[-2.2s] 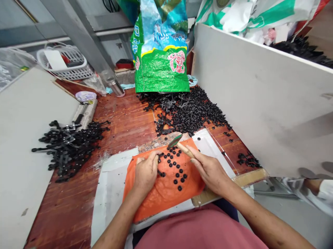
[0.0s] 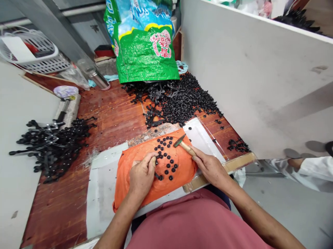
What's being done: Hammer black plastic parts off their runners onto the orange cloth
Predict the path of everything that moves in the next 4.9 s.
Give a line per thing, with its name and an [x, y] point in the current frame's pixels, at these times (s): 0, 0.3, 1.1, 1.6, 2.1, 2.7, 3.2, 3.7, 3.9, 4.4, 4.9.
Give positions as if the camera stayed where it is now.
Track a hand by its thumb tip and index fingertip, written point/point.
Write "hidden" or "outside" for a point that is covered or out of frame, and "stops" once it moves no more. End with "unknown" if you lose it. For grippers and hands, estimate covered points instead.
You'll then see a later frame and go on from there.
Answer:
small wooden-handled hammer: [192, 153] [192, 153] [189, 156] [183, 156] [180, 157] [175, 159] [176, 157] [194, 152] [200, 151] stops
black plastic runner: [156, 170] [156, 170] [157, 171] [158, 171] [160, 171] [159, 171] [160, 170] [148, 172] [144, 173] hidden hidden
left hand: [153, 159]/[157, 155] [153, 159]/[156, 155] [153, 159]/[157, 156] [155, 160]/[156, 156] [155, 161]/[156, 155] [155, 161]/[156, 155] [156, 161]/[156, 155] [148, 159]/[153, 155] [147, 164]/[156, 159] [91, 130]/[87, 124] [150, 150]/[149, 155]
right hand: [195, 157]/[188, 145] [195, 157]/[188, 145] [193, 161]/[186, 149] [190, 164]/[181, 151] [186, 166]/[176, 151] [186, 165]/[175, 151] [183, 166]/[173, 152] [197, 157]/[191, 144] [200, 155]/[195, 145] stops

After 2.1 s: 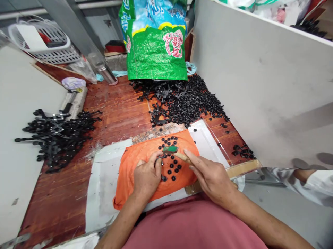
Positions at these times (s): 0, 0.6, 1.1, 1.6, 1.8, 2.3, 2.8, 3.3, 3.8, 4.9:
small wooden-handled hammer: [184, 158] [179, 159] [180, 158] [199, 154] [204, 154] [202, 153] [202, 154] stops
black plastic runner: [162, 171] [161, 170] [162, 170] [152, 171] [148, 172] hidden hidden hidden hidden hidden
left hand: [158, 160]/[159, 155] [158, 160]/[159, 155] [159, 160]/[158, 154] [153, 157]/[157, 154] [152, 162]/[160, 159] [98, 124]/[94, 118] [154, 149]/[152, 154] [159, 148]/[158, 150] [163, 151]/[162, 153] [159, 111]/[161, 109]
right hand: [191, 168]/[181, 152] [190, 167]/[180, 152] [187, 167]/[178, 152] [202, 159]/[195, 146] [204, 158]/[199, 147] [203, 158]/[197, 147] [203, 158]/[197, 148] [204, 159]/[197, 150] [203, 159]/[196, 153] [203, 158]/[195, 150]

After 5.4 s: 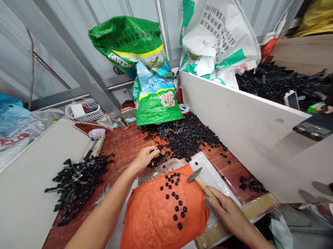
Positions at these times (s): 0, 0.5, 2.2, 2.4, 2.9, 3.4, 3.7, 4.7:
small wooden-handled hammer: [208, 192] [206, 189] [207, 191] [207, 191] [207, 191] [208, 192] [207, 192] [202, 186]
black plastic runner: [155, 156] [145, 199] [154, 193] [154, 194] [160, 199] [160, 199] [163, 202] [157, 186]
left hand: [160, 150]/[159, 156] [149, 191]/[149, 201] [155, 191]/[155, 200] [155, 194]/[154, 205] [160, 201]/[160, 210] [160, 200]/[161, 208] [165, 202]/[164, 207] [159, 188]/[162, 188]
right hand: [207, 197]/[198, 190] [206, 198]/[200, 187] [207, 198]/[201, 190] [207, 198]/[201, 189] [206, 198]/[200, 189] [206, 199]/[201, 191] [207, 199]/[200, 191] [203, 191]/[199, 180]

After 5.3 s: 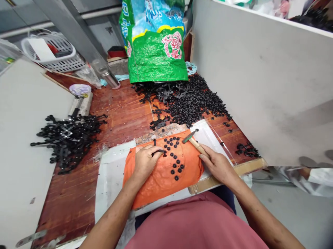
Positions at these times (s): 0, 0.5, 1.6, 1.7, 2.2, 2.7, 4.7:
black plastic runner: [158, 151] [160, 158] [151, 152] [151, 152] [151, 152] [151, 155] hidden
left hand: [161, 151]/[164, 152] [160, 157]/[163, 158] [152, 153]/[152, 159] [152, 153]/[152, 159] [152, 153]/[152, 159] [152, 157]/[152, 165] unknown

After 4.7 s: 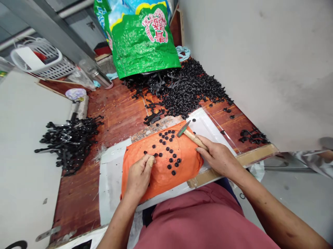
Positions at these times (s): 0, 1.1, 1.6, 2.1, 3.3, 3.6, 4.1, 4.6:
small wooden-handled hammer: [199, 142] [198, 142] [180, 153] [175, 155] [194, 151] stops
black plastic runner: hidden [154, 157] [154, 157] [154, 156] [142, 156] [146, 155] stops
right hand: [198, 147]/[194, 136] [198, 147]/[195, 136] [190, 160]/[180, 147] [186, 164]/[174, 148] [200, 158]/[192, 145] stops

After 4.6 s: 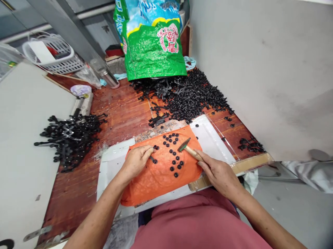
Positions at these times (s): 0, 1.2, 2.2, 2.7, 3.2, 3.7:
small wooden-handled hammer: [196, 155] [197, 155] [185, 152] [176, 147] [171, 146] [167, 149]
right hand: [201, 162]/[194, 150] [201, 162]/[195, 150] [190, 159]/[182, 147] [181, 154]/[171, 142] [177, 154]/[168, 140] [173, 154]/[167, 143]

